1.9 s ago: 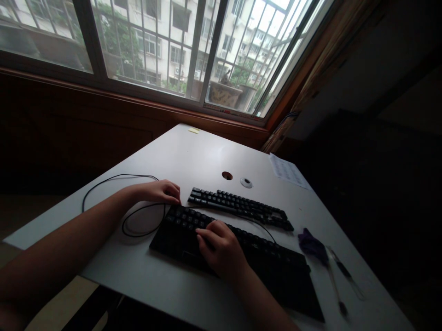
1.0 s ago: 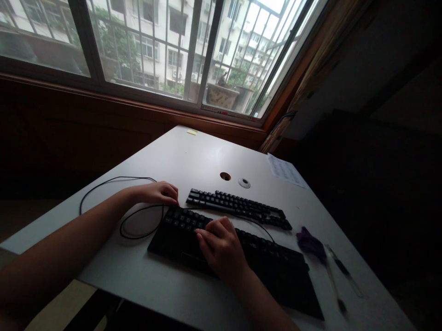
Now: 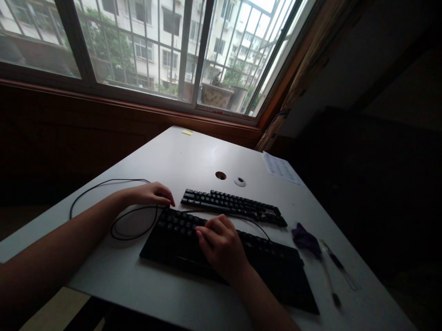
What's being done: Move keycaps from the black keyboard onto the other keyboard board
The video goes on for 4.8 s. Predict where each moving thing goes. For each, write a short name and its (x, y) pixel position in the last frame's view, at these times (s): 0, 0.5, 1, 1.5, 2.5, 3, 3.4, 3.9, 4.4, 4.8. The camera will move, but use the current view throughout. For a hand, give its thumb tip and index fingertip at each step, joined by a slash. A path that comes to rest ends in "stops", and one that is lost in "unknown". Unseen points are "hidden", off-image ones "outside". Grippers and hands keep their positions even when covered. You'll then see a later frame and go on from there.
black keycap: (213, 191) (213, 191) (213, 191) (213, 191) (212, 191) (212, 191) (214, 186) (204, 211) (199, 222) (197, 230)
left hand: (170, 205)/(173, 207) (170, 204)/(174, 206) (178, 190)/(178, 192) (205, 186)/(205, 187) (213, 190)/(212, 189) (212, 192)/(213, 190) (214, 188)/(213, 185) (201, 214)/(205, 210) (196, 226)/(200, 220) (197, 239)/(196, 232)
right hand: (200, 232)/(195, 233) (212, 223)/(209, 219) (211, 225)/(210, 226) (234, 211)/(229, 216) (244, 208)/(238, 215) (243, 209)/(237, 216) (242, 209)/(237, 217) (232, 213)/(228, 220) (213, 227)/(208, 224) (201, 237)/(197, 234)

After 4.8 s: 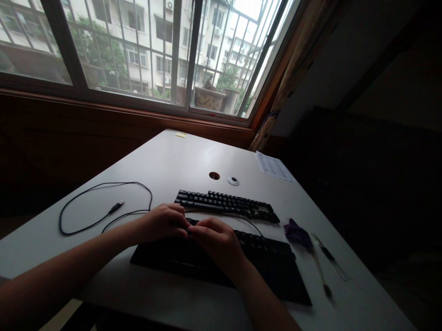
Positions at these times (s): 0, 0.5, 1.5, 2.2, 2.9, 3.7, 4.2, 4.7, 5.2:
black keycap: (188, 229) (190, 229) (191, 233) (188, 236) stops
left hand: (188, 237)/(188, 232) (189, 233)/(190, 228) (183, 214)/(185, 215) (183, 215)/(185, 217) (185, 217)/(185, 219) (184, 219)/(184, 220) (181, 229)/(181, 227) (180, 233)/(173, 229) (180, 233)/(173, 229)
right hand: (192, 235)/(188, 232) (193, 232)/(188, 226) (196, 237)/(193, 230) (192, 238)/(187, 239) stops

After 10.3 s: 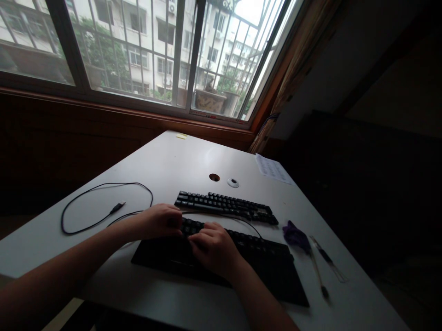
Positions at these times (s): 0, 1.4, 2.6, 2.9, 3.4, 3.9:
left hand: (181, 235)/(174, 230) (181, 234)/(174, 230) (186, 219)/(181, 222) (194, 201)/(193, 203) (210, 191)/(210, 190) (208, 192)/(208, 192)
right hand: (192, 243)/(190, 244) (194, 241)/(193, 246) (210, 227)/(206, 229) (237, 214)/(232, 213) (249, 210)/(243, 209) (251, 211)/(245, 210)

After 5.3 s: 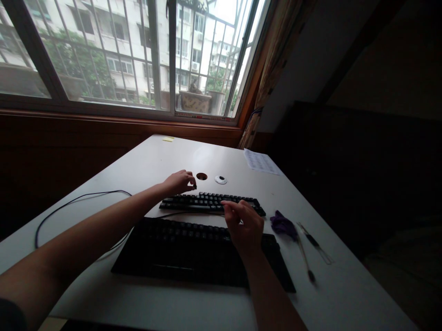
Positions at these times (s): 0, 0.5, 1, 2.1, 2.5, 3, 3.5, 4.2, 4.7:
black keycap: (195, 188) (183, 213) (178, 236) (179, 241) stops
left hand: (194, 188)/(194, 188) (180, 215)/(183, 213) (173, 241)/(181, 239) (176, 241)/(181, 236) (178, 241)/(183, 242) (178, 242)/(182, 240) (174, 239)/(178, 235) (178, 240)/(177, 244) (177, 240)/(178, 244)
right hand: (227, 206)/(221, 205) (224, 207)/(218, 206) (219, 208)/(214, 208) (217, 210)/(212, 210) stops

